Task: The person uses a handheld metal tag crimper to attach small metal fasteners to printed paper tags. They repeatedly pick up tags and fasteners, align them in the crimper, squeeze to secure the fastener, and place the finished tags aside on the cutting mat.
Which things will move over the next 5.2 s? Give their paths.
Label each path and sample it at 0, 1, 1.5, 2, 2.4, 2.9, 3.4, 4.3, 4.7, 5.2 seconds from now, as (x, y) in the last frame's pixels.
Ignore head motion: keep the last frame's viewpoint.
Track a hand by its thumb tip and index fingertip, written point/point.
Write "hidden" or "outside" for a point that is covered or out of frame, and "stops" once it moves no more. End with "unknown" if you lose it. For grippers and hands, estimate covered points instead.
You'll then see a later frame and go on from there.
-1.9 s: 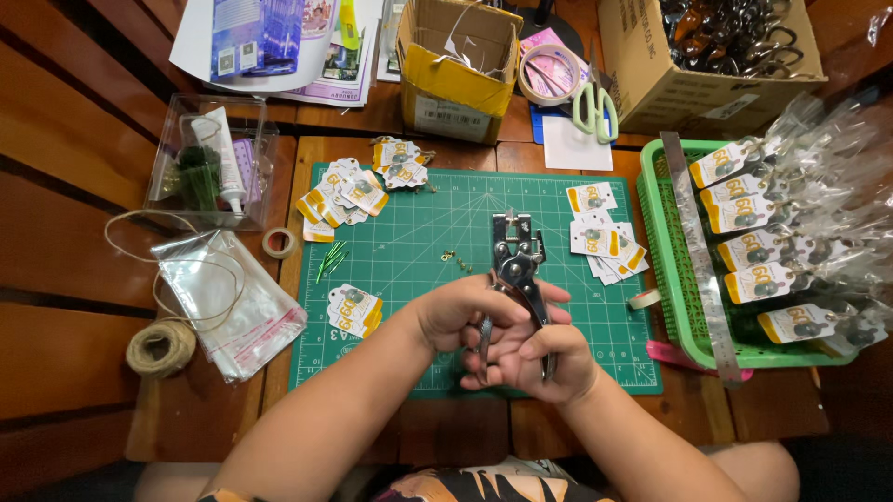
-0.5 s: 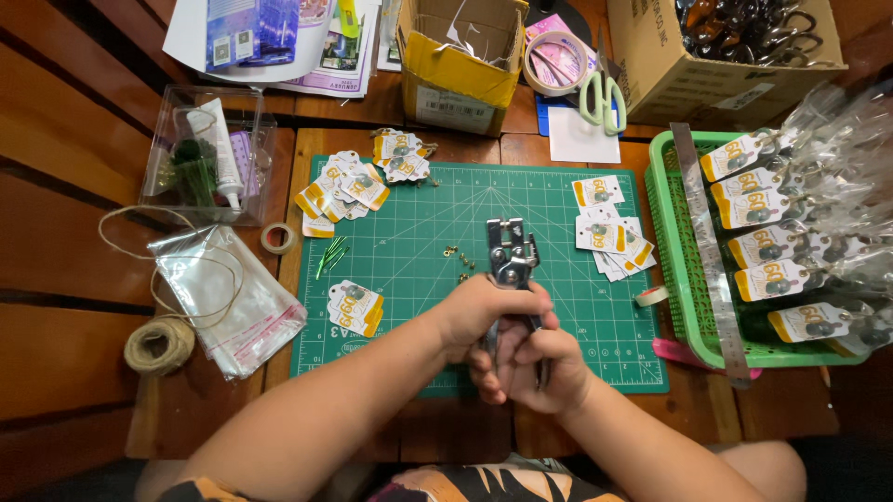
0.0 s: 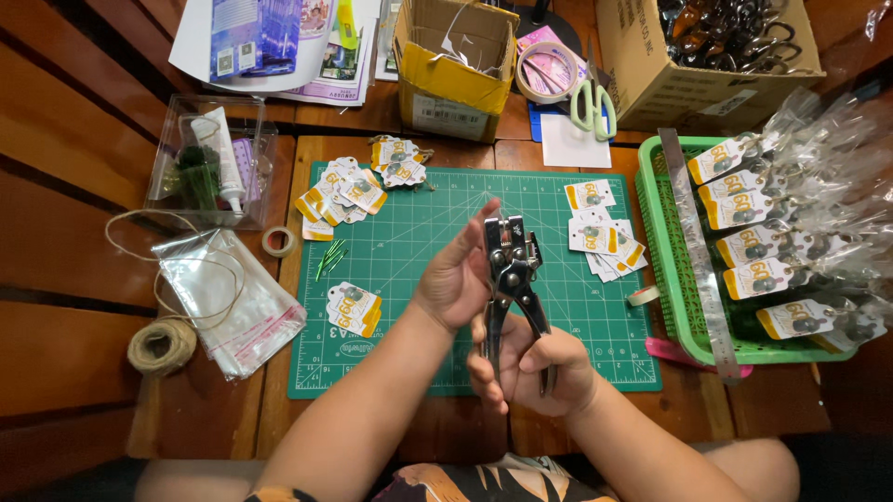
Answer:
metal eyelet crimper pliers: (512, 286) (496, 300) (507, 288) (500, 281) (500, 275) (490, 280) (500, 288) (565, 302) (533, 304) (531, 302)
white and yellow paper tag: (491, 206) (462, 216) (490, 195) (481, 197) (486, 191) (473, 194) (488, 198) (427, 193) (441, 204) (438, 208)
left hand: (473, 222)/(498, 205) (468, 232)/(477, 196) (454, 233)/(519, 256) (545, 307)/(536, 307) (547, 297)/(534, 314) (458, 208)/(471, 189) (487, 240)/(490, 209) (434, 224)/(441, 201) (427, 227)/(437, 205) (438, 236)/(434, 222)
right hand: (528, 370)/(478, 338) (530, 387)/(470, 361) (521, 372)/(476, 340) (511, 361)/(477, 361) (513, 361)/(469, 352) (521, 361)/(456, 329) (544, 363)/(448, 322) (554, 353)/(536, 284) (544, 348)/(555, 279) (537, 344)/(547, 280)

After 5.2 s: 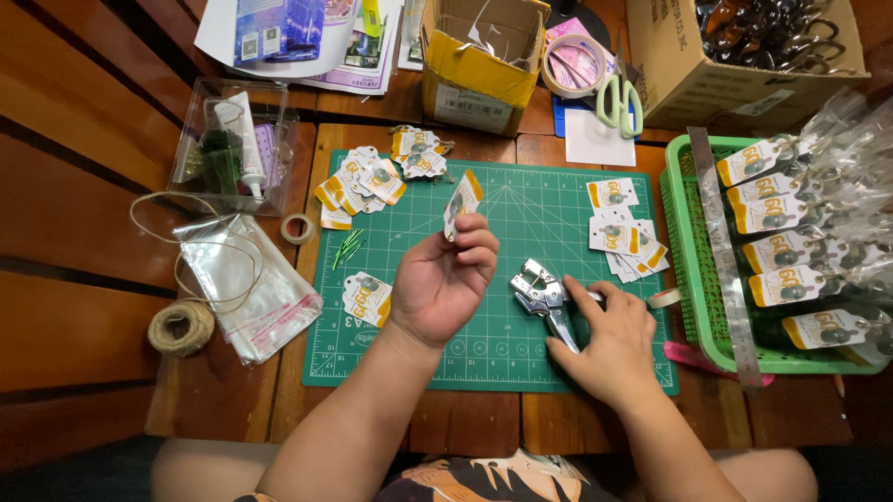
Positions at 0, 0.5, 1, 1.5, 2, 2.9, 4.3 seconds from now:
white and yellow paper tag: (462, 204) (460, 214) (328, 148) (348, 151) (472, 203) (370, 177) (370, 177)
left hand: (461, 232)/(458, 217) (463, 233)/(454, 231) (347, 171)/(340, 149) (354, 174)/(335, 147) (450, 227)/(440, 190) (353, 183)/(330, 165) (362, 274)/(364, 267)
right hand: (554, 345)/(568, 280) (547, 345)/(568, 281) (542, 352)/(565, 292) (555, 350)/(571, 300) (561, 271)/(580, 222) (562, 289)/(561, 295) (547, 385)/(587, 287)

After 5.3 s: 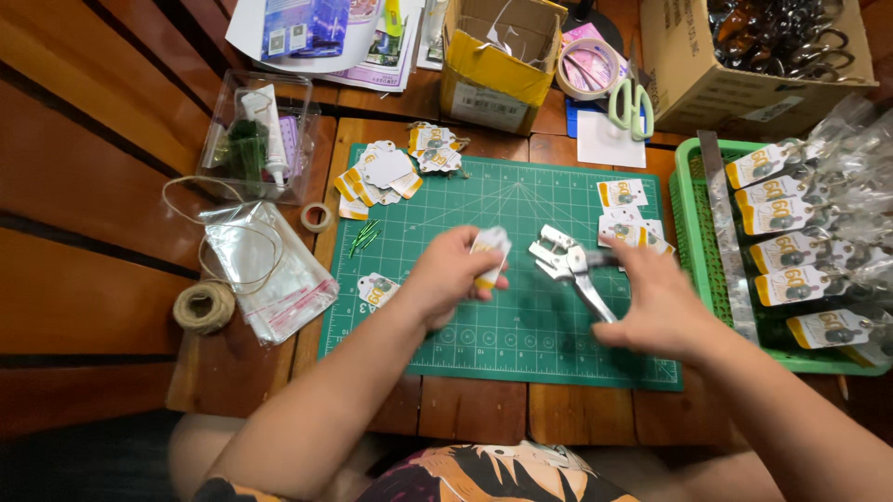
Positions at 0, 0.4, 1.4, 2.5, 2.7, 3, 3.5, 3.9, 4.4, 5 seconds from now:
metal eyelet crimper pliers: (575, 266) (615, 183) (604, 182) (610, 182) (610, 182) (611, 184) (610, 185) (613, 188) (613, 208) (573, 277)
white and yellow paper tag: (490, 257) (530, 211) (538, 208) (540, 209) (540, 208) (539, 211) (536, 212) (533, 213) (520, 227) (462, 224)
left hand: (500, 253)/(497, 247) (534, 205)/(535, 217) (535, 203)/(544, 209) (534, 202)/(543, 214) (534, 202)/(543, 215) (535, 203)/(543, 216) (529, 204)/(539, 214) (528, 208)/(540, 215) (517, 229)/(530, 219) (469, 222)/(464, 201)
right hand: (591, 332)/(602, 242) (630, 243)/(663, 143) (636, 210)/(655, 146) (632, 206)/(654, 150) (631, 206)/(655, 150) (635, 204)/(660, 162) (633, 196)/(663, 175) (609, 211)/(645, 161) (593, 236)/(620, 198) (550, 308)/(591, 268)

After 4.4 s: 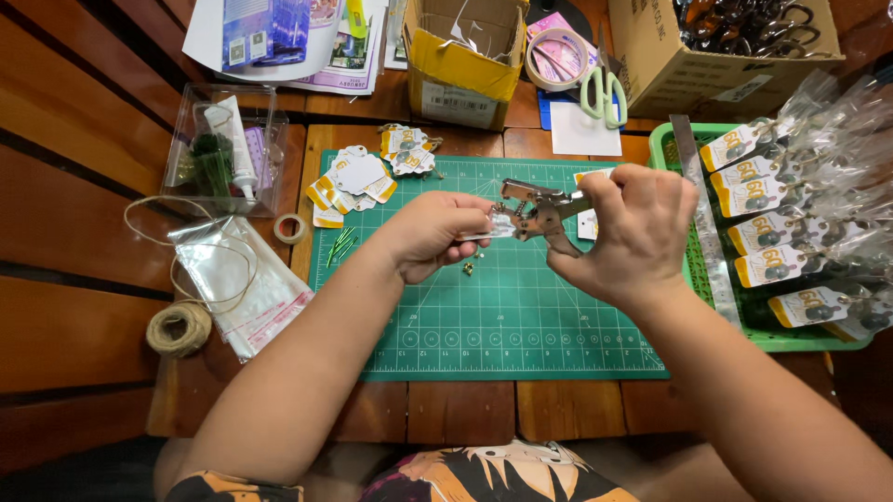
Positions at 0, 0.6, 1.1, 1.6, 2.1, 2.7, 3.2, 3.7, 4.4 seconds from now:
metal eyelet crimper pliers: (551, 213) (533, 280) (515, 272) (525, 274) stops
white and yellow paper tag: (490, 227) (435, 226) (427, 235) (419, 237) (431, 241) (475, 244) (484, 249) (487, 251) (467, 259)
small metal eyelet: hidden hidden hidden hidden (471, 247) (491, 230) (496, 231) (502, 237) (479, 249)
left hand: (489, 228)/(503, 217) (443, 224)/(438, 202) (437, 227)/(424, 214) (431, 235)/(426, 228) (443, 244)/(442, 229) (482, 246)/(486, 231) (491, 248)/(497, 234) (495, 256)/(499, 232) (469, 248)/(471, 249)
right hand: (565, 231)/(588, 192) (531, 305)/(570, 262) (523, 287)/(549, 248) (471, 259)/(471, 264) (481, 261)/(479, 257) (497, 235)/(495, 229) (502, 232)/(504, 226) (506, 236)/(513, 229) (533, 345)/(569, 263)

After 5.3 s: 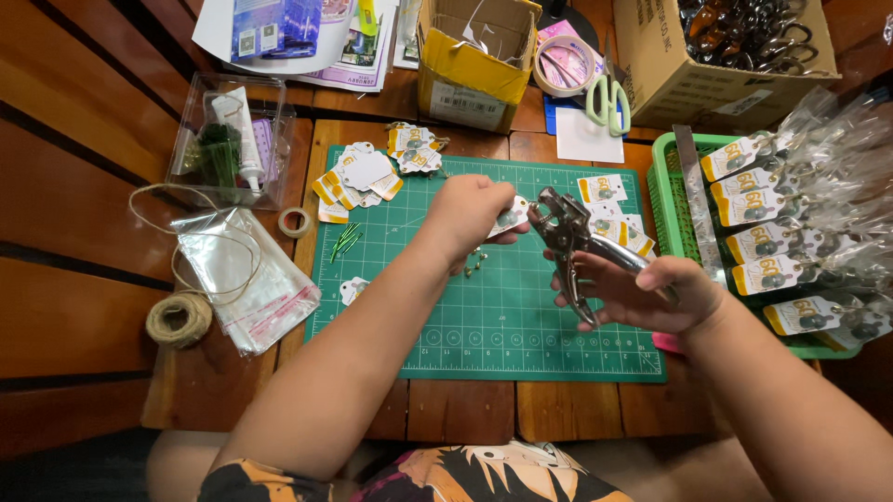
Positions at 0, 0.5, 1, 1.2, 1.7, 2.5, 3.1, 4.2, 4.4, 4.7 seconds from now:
metal eyelet crimper pliers: (572, 237) (585, 228) (587, 227) (587, 228) (589, 231) (576, 245) (574, 254) (589, 240) (571, 241) (564, 243)
white and yellow paper tag: (509, 216) (514, 213) (520, 209) (520, 210) (516, 213) (507, 213) (510, 192) (525, 193) (520, 193) hidden
left hand: (511, 201)/(511, 210) (520, 197)/(516, 207) (519, 196)/(513, 207) (519, 196)/(513, 206) (519, 198)/(516, 208) (505, 197)/(507, 199) (500, 151)/(508, 179) (578, 272)/(582, 276) (573, 275)/(570, 278) (566, 272)/(573, 273)
right hand: (655, 294)/(567, 265) (653, 279)/(567, 250) (651, 279)/(559, 245) (650, 279)/(558, 245) (644, 284)/(555, 255) (643, 284)/(541, 279) (641, 302)/(537, 297) (581, 321)/(508, 281) (573, 323)/(499, 285) (585, 326)/(484, 302)

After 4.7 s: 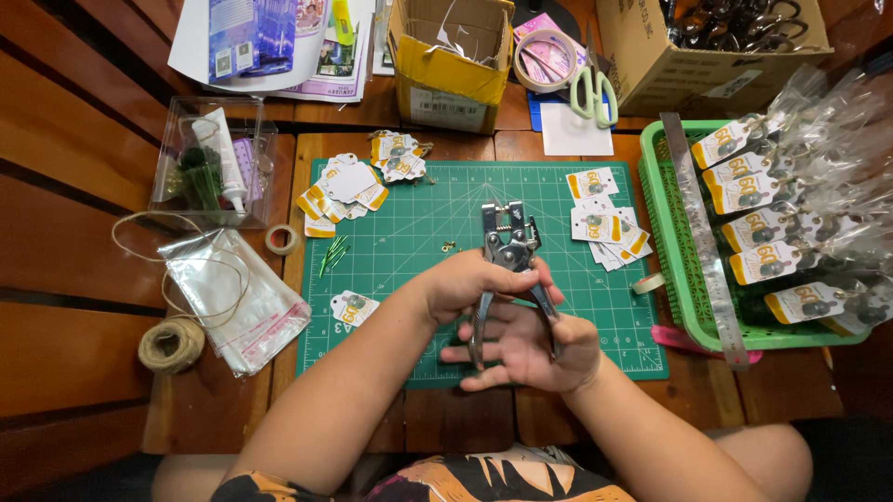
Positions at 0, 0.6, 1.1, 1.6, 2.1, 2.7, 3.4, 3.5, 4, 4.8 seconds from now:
metal eyelet crimper pliers: (513, 261) (499, 269) (503, 275) (501, 274) (498, 283) (494, 282) (499, 277) (492, 282) (494, 280) (498, 276)
white and yellow paper tag: hidden hidden hidden hidden hidden hidden (483, 216) (474, 216) (469, 195) (479, 201)
left hand: (549, 274)/(557, 274) (533, 289)/(547, 290) (524, 308)/(545, 304) (533, 317)/(535, 307) (537, 329)/(524, 314) (534, 321)/(517, 312) (454, 196)/(503, 239) (468, 191)/(500, 229) (488, 208)/(492, 192) (530, 305)/(544, 315)
right hand: (566, 331)/(466, 311) (530, 350)/(465, 320) (525, 357)/(467, 325) (525, 356)/(476, 332) (528, 369)/(478, 379) (516, 369)/(473, 372) (527, 360)/(475, 334) (525, 367)/(468, 338) (530, 366)/(461, 330) (519, 367)/(470, 362)

